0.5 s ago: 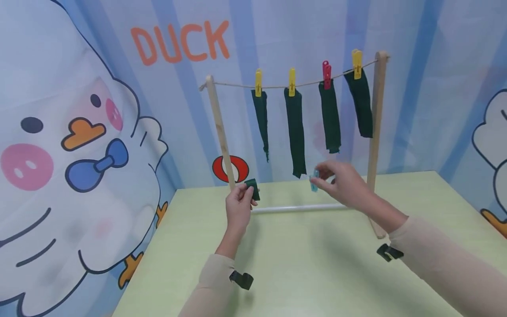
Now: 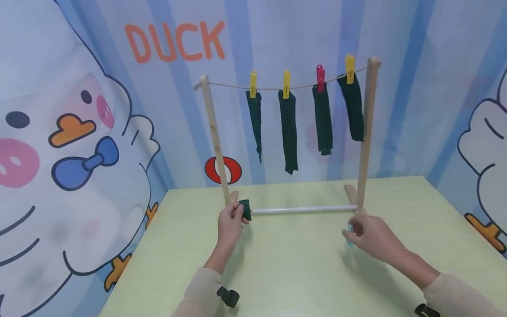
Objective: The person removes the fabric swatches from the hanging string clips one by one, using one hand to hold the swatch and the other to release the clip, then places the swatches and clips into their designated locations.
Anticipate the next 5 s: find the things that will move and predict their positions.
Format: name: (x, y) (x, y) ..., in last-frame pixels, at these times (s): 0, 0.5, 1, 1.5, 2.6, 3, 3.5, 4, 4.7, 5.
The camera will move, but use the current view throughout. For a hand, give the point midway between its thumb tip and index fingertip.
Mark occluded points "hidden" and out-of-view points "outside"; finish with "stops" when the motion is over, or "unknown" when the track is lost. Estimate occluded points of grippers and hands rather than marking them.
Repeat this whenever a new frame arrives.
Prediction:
short dark green fabric strip: (246, 209) (246, 225) (245, 233) (247, 244) (243, 246) stops
light blue clothespin: (350, 235) (373, 264) (376, 269) (381, 274) (382, 276) (381, 270) stops
left hand: (244, 202) (245, 217) (245, 227) (245, 240) (241, 243) (241, 241) (238, 229) (241, 206) (241, 177) (243, 171)
right hand: (337, 225) (359, 249) (361, 254) (362, 255) (363, 255) (364, 252) (362, 235) (340, 205) (313, 169) (302, 155)

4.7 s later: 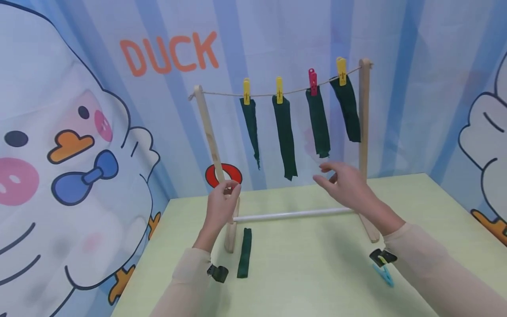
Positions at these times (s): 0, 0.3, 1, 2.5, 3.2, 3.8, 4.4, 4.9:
left hand: (240, 183) (242, 177) (240, 156) (249, 138) (249, 140) (252, 145) stops
right hand: (311, 172) (299, 158) (273, 129) (243, 89) (243, 89) (242, 93) (244, 91) (247, 78)

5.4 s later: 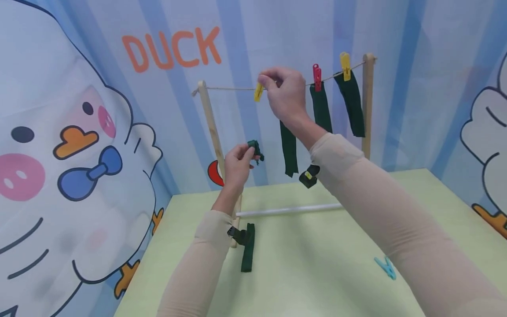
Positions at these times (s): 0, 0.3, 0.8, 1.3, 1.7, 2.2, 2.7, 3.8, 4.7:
tapered dark green fabric strip: (256, 149) (256, 157) (258, 170) (260, 187) (259, 200) (260, 213) (262, 218) (265, 245) (262, 250)
yellow clothespin: (259, 91) (280, 105) (323, 137) (367, 189) (391, 232) (405, 259) stops
left hand: (254, 148) (254, 155) (255, 167) (258, 183) (257, 195) (257, 205) (259, 209) (261, 235) (253, 245)
right hand: (259, 84) (279, 98) (318, 131) (354, 180) (372, 219) (384, 240) (382, 245) stops

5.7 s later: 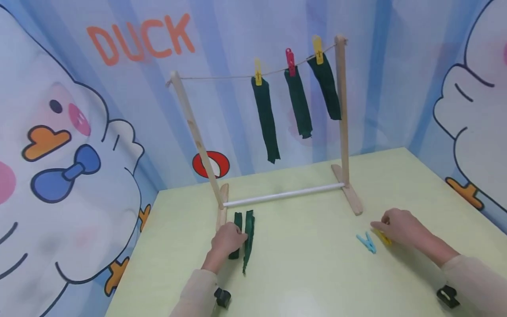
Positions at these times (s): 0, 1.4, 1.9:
left hand: (242, 232) (253, 139) (256, 131)

